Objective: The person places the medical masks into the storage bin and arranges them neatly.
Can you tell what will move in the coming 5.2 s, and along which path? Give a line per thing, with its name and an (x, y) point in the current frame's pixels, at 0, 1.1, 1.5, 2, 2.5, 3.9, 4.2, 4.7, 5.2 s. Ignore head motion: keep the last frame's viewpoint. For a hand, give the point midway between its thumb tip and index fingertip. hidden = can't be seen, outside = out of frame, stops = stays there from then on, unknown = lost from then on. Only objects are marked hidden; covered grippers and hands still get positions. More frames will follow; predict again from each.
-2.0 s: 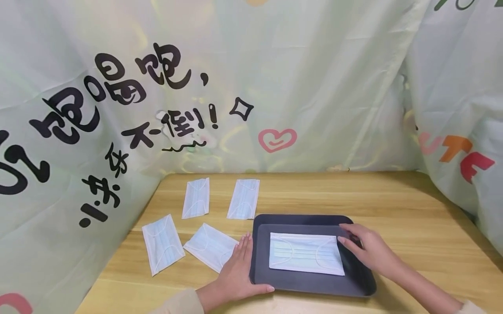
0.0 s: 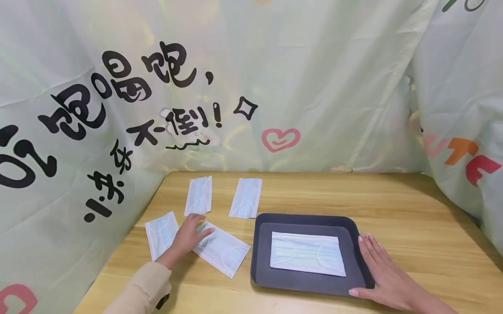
light blue medical mask: (219, 248) (219, 247) (220, 246) (219, 244) (218, 243) (224, 228) (239, 227) (269, 235) (293, 239)
left hand: (212, 225) (205, 232) (204, 234) (201, 233) (201, 228) (200, 221) (213, 223) (244, 230) (267, 232)

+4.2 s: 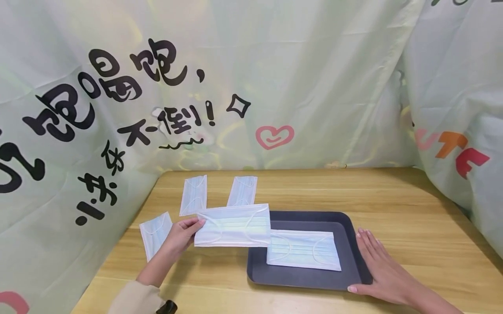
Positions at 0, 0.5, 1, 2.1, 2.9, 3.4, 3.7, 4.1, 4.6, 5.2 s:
light blue medical mask: (233, 226) (264, 232) (288, 236) (304, 247) stops
left hand: (208, 223) (239, 229) (262, 230) (279, 242) (268, 232) (243, 213) (233, 203) (231, 207) stops

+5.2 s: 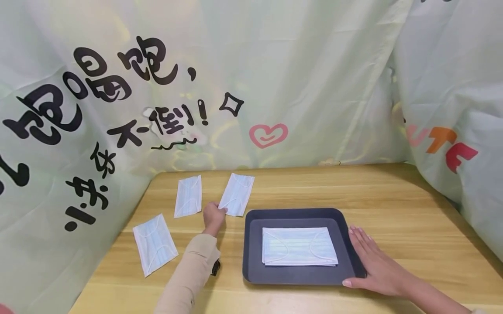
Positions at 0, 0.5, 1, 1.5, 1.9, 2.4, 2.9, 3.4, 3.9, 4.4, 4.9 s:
light blue medical mask: (237, 194) (230, 188) (223, 183) (223, 182) (227, 184) (231, 191) (237, 198) (251, 210) (266, 222) (287, 233) (299, 243)
left hand: (227, 210) (220, 196) (215, 183) (214, 179) (216, 181) (215, 184) (216, 189) (226, 201) (241, 213) (261, 221) (275, 230)

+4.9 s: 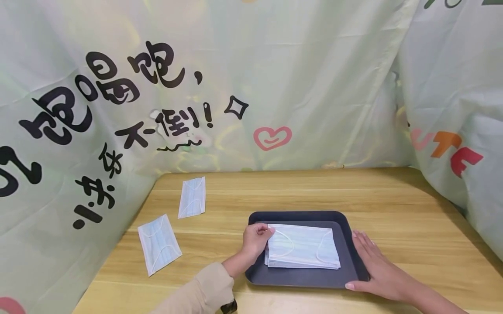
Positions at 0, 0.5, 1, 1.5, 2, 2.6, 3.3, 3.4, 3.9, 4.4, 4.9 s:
left hand: (278, 232) (277, 232) (272, 230) (255, 225) (224, 230) (195, 225) (174, 226) (171, 226) (165, 227) (163, 228) (163, 232)

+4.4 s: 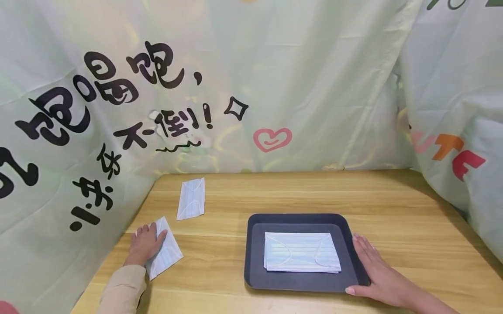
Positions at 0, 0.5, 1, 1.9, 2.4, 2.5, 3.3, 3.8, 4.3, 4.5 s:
light blue medical mask: (161, 248) (163, 254) (175, 250) (181, 248) (185, 248) (187, 249) (194, 249) (203, 241) (208, 231) (212, 226)
left hand: (161, 230) (162, 234) (160, 238) (162, 242) (165, 240) (167, 241) (175, 241) (184, 233) (186, 227) (192, 227)

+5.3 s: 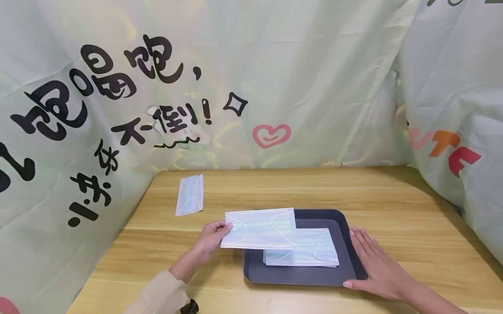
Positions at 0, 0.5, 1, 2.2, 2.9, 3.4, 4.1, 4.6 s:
light blue medical mask: (259, 229) (283, 231) (298, 238) (299, 245) stops
left hand: (236, 229) (259, 228) (274, 233) (266, 236) (231, 208) (204, 201) (181, 205) (180, 210)

